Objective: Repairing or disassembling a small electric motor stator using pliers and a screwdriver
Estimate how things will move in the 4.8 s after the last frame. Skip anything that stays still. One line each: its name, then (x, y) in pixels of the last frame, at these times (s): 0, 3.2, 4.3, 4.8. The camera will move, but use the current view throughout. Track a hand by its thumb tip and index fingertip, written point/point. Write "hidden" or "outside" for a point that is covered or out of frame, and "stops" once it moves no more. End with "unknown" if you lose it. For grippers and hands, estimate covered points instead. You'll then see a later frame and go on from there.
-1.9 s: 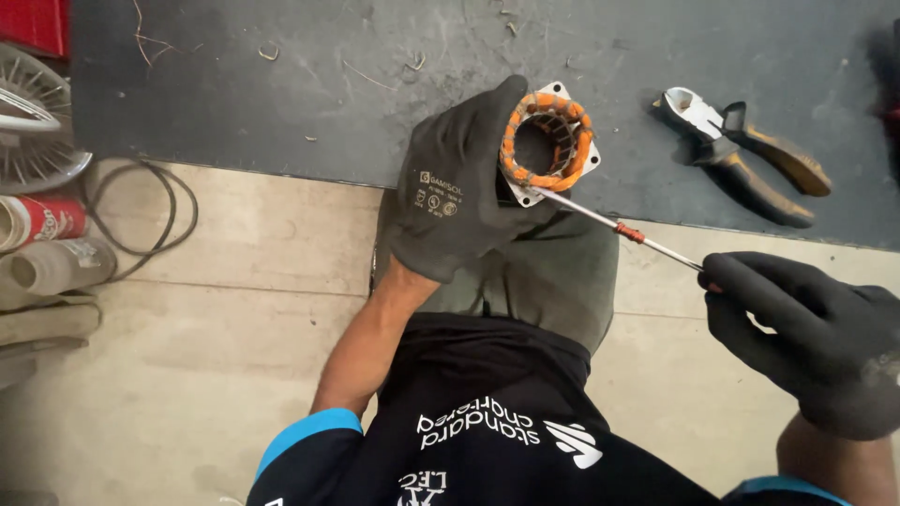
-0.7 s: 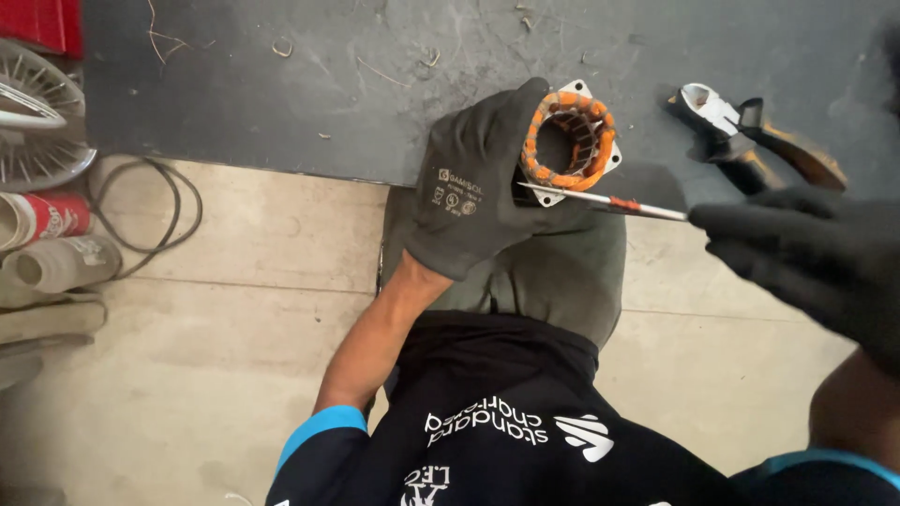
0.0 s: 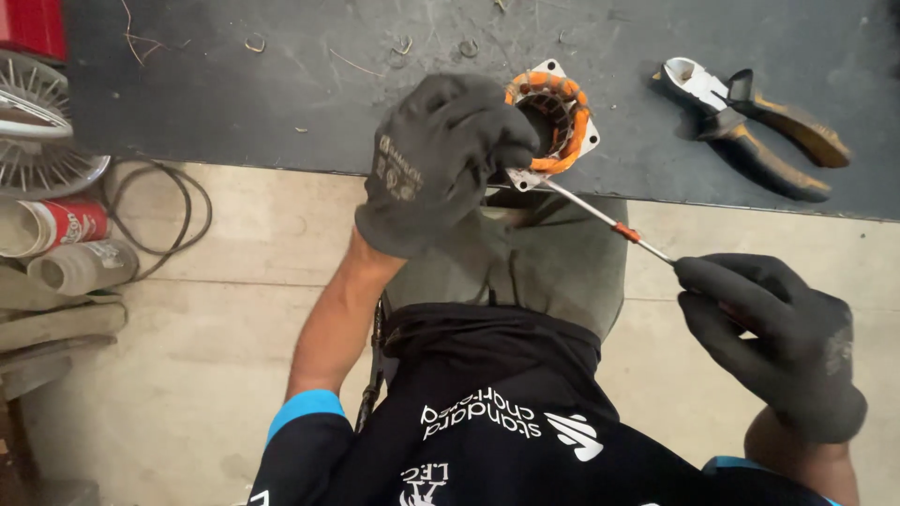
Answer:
motor stator with copper windings: (550, 124) (539, 149) (556, 154) (555, 155)
left hand: (488, 160)/(520, 138) (550, 196)/(507, 83) (561, 193)/(539, 97) (571, 185)/(545, 98)

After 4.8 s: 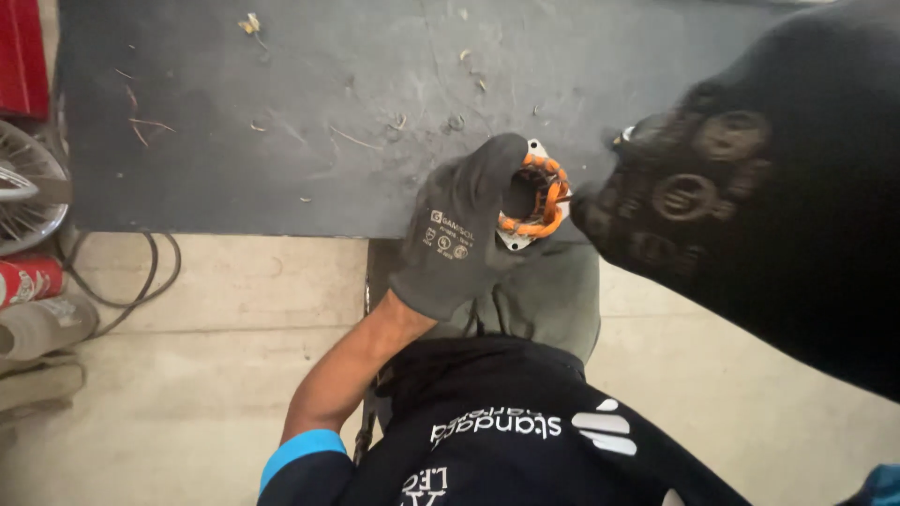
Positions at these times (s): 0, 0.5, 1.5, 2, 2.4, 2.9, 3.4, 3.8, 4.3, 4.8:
motor stator with copper windings: (534, 195) (515, 201) (521, 162) (525, 176) (527, 177) (528, 164) (517, 131) (509, 117) (505, 140) (502, 164)
red-handled flathead screwdriver: hidden (732, 79) (668, 64) stops
left hand: (549, 221)/(524, 148) (500, 234)/(527, 150) (491, 212)/(516, 103) (508, 229)/(531, 134) (510, 226)/(528, 153) (500, 215)/(528, 120) (512, 184)/(513, 143) (514, 190)/(498, 105) (495, 183)/(473, 95) (500, 217)/(484, 129)

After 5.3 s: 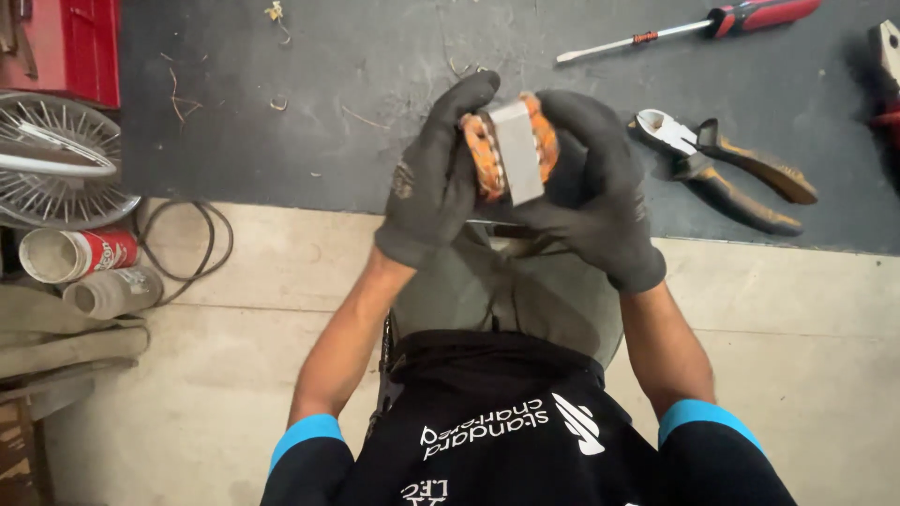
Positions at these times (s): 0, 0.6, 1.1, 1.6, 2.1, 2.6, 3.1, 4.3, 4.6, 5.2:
motor stator with copper windings: (509, 149) (534, 150) (540, 146) (521, 164) (512, 175) (502, 180) (496, 188) (492, 190) (491, 191) (503, 166)
left hand: (470, 152)/(486, 92) (525, 190)/(532, 114) (513, 177)/(535, 113) (518, 213)/(488, 155) (525, 219)/(517, 177) (509, 234)/(474, 197) (463, 198)/(480, 186) (503, 215)/(492, 195) (497, 208)/(495, 197) (467, 162)/(481, 115)
right hand: (512, 212)/(545, 105) (537, 203)/(539, 104) (543, 201)/(550, 103) (544, 210)/(534, 129) (544, 211)/(527, 133) (535, 204)/(522, 129) (521, 234)/(531, 140) (505, 247)/(515, 140) (500, 249)/(506, 150) (499, 229)/(543, 120)

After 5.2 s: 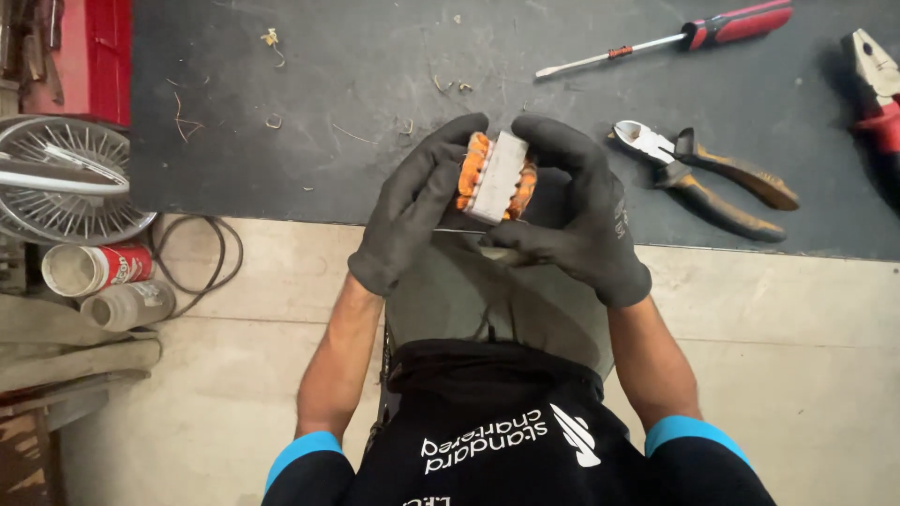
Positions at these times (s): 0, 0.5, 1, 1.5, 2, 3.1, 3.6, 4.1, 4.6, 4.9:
motor stator with copper windings: (496, 177) (497, 176) (491, 168) (493, 184) (494, 195) (503, 215) (509, 223) (511, 227) (509, 213) (508, 203)
yellow and black diagonal cutting pliers: (690, 170) (690, 170) (700, 181) (644, 277) (545, 301) (587, 318) (591, 326) (576, 323) (567, 331) (560, 316)
left hand: (459, 174)/(475, 127) (483, 187)/(489, 145) (490, 142)/(509, 134) (492, 152)/(524, 154) (493, 167)/(503, 184) (510, 208)/(480, 223) (509, 223)/(493, 223) (512, 226)/(493, 225) (514, 200)/(489, 212) (511, 180)/(495, 198)
right hand: (494, 239)/(534, 132) (567, 176)/(573, 146) (682, 214)/(757, 169) (623, 337)/(611, 330) (565, 346)/(549, 360) (625, 338)/(598, 372) (627, 349)/(583, 347) (580, 356)/(570, 372) (582, 365)/(545, 348) (577, 362)/(559, 368)

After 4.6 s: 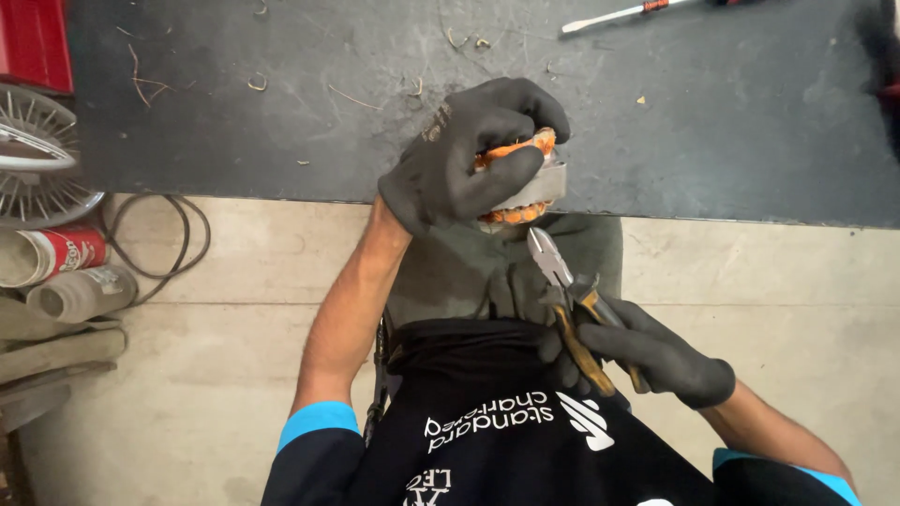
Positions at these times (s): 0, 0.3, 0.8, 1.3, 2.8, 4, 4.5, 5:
motor stator with copper windings: (525, 177) (522, 167) (524, 170) (533, 178) (584, 182) hidden hidden hidden
yellow and black diagonal cutting pliers: (575, 302) (570, 287) (583, 290) (586, 299) (613, 300) (623, 287) (628, 277) (620, 278)
left hand: (531, 163)/(501, 177) (528, 140)/(507, 162) (531, 150)/(501, 166) (534, 166)/(524, 172) (591, 183)/(556, 187) (625, 151)/(588, 147) (629, 133)/(596, 128) (628, 124)/(587, 128)
right hand: (591, 335)/(550, 321) (590, 333)/(569, 340) (622, 344)/(584, 347) (622, 345)/(608, 360) (648, 347)/(616, 352) (652, 333)/(616, 335) (669, 320)/(637, 325) (645, 322)/(631, 326)

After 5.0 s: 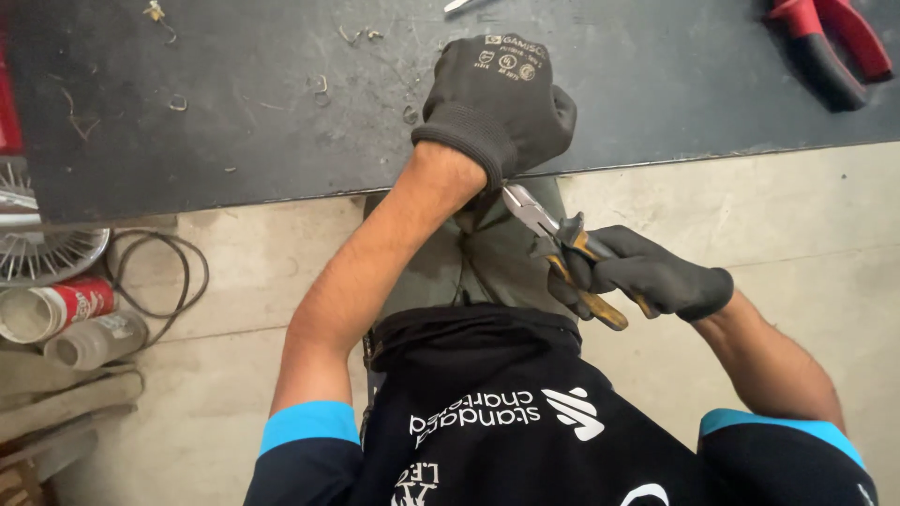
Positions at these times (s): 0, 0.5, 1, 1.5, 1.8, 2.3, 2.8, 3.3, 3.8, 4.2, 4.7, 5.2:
motor stator with copper windings: hidden (483, 143) (487, 122) (480, 122) (481, 122) (476, 129) (474, 125) (442, 184) (400, 163) (386, 132) (406, 138) (409, 108)
red-handled flathead screwdriver: (457, 4) (457, 4) (457, 4) (457, 4) (457, 4) (457, 4) (457, 4) (457, 4) (457, 4) (457, 4) outside (587, 59)
yellow and black diagonal cutting pliers: (564, 246) (581, 265) (644, 215) (598, 162) (591, 156) (587, 170) (585, 170) (546, 224) (578, 134) (592, 31) (603, 36) (603, 36)
left hand: (543, 90)/(508, 103) (516, 177)/(512, 102) (513, 152)/(501, 91) (496, 137)/(487, 85) (488, 137)/(490, 85) (486, 136)/(487, 92) (473, 116)/(480, 80) (437, 113)/(467, 115) (359, 93)/(416, 107) (333, 97)/(375, 80) (423, 160)/(394, 92) (431, 118)/(397, 46)
right hand: (596, 285)/(582, 292) (605, 318)/(561, 302) (636, 246)/(632, 218) (623, 153)/(607, 134) (625, 143)/(615, 138) (602, 167)/(603, 150) (616, 176)/(610, 163) (562, 239)/(553, 241) (593, 177)/(576, 160) (578, 83)/(641, 26) outside (617, 120)/(634, 21)

